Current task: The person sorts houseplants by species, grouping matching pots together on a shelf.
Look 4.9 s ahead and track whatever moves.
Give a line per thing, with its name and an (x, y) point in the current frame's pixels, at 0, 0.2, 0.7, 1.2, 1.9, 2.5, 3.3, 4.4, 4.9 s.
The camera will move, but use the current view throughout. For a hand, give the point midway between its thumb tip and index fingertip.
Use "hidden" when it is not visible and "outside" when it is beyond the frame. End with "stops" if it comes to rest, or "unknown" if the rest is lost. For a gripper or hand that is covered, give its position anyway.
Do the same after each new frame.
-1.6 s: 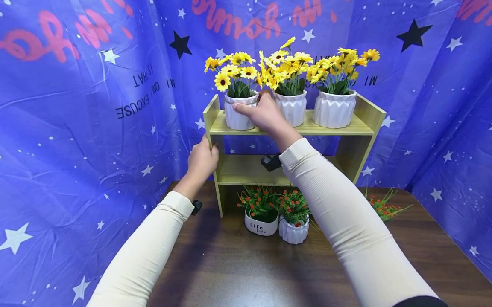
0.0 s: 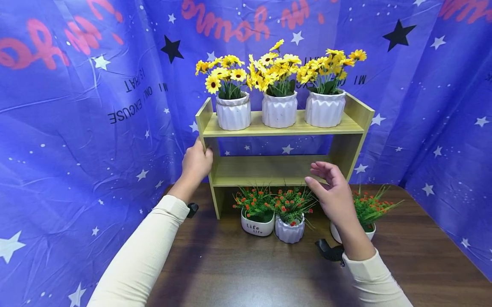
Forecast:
oval white 'Life' pot with orange-flowered grass: (361, 220) (361, 220) (361, 220) (361, 220) (361, 220) (361, 220) (361, 220) (360, 191) (337, 168)
right hand: (312, 170) (333, 184) (378, 212) (382, 230) (371, 228) (362, 226) (365, 226) (370, 200) (349, 175)

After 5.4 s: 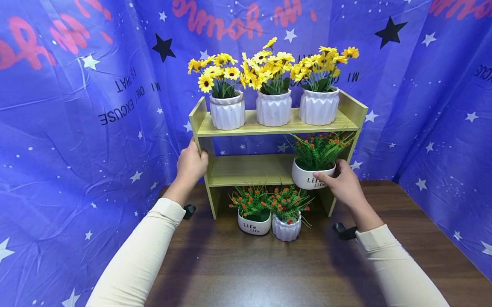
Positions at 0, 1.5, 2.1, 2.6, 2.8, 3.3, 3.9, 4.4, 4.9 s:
oval white 'Life' pot with orange-flowered grass: (315, 164) (310, 153) stops
right hand: (324, 166) (328, 188) (301, 217) (293, 220) (293, 220) (290, 220) (289, 220) (291, 218) (293, 217)

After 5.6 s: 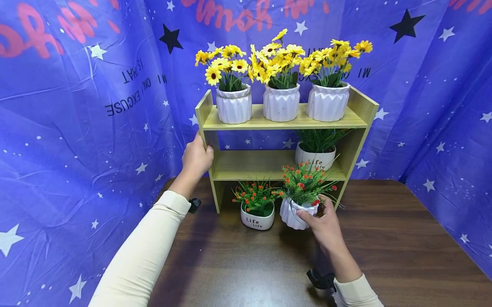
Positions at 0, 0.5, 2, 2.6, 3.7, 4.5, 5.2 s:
ribbed white pot with orange-flowered grass: (301, 199) (303, 176) (278, 156) (275, 152) stops
right hand: (306, 204) (308, 183) (280, 155) (278, 149) (278, 150) (285, 196) (271, 213)

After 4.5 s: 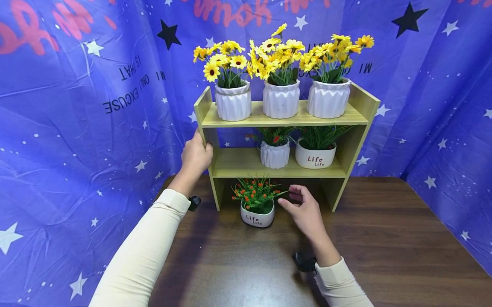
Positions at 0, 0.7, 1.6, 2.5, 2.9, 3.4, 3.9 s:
oval white 'Life' pot with orange-flowered grass: (257, 205) (257, 205) (257, 205) (257, 205) (254, 188) (244, 168) (240, 158)
right hand: (285, 194) (271, 211) (265, 209) (267, 208) (265, 196) (256, 172) (250, 161)

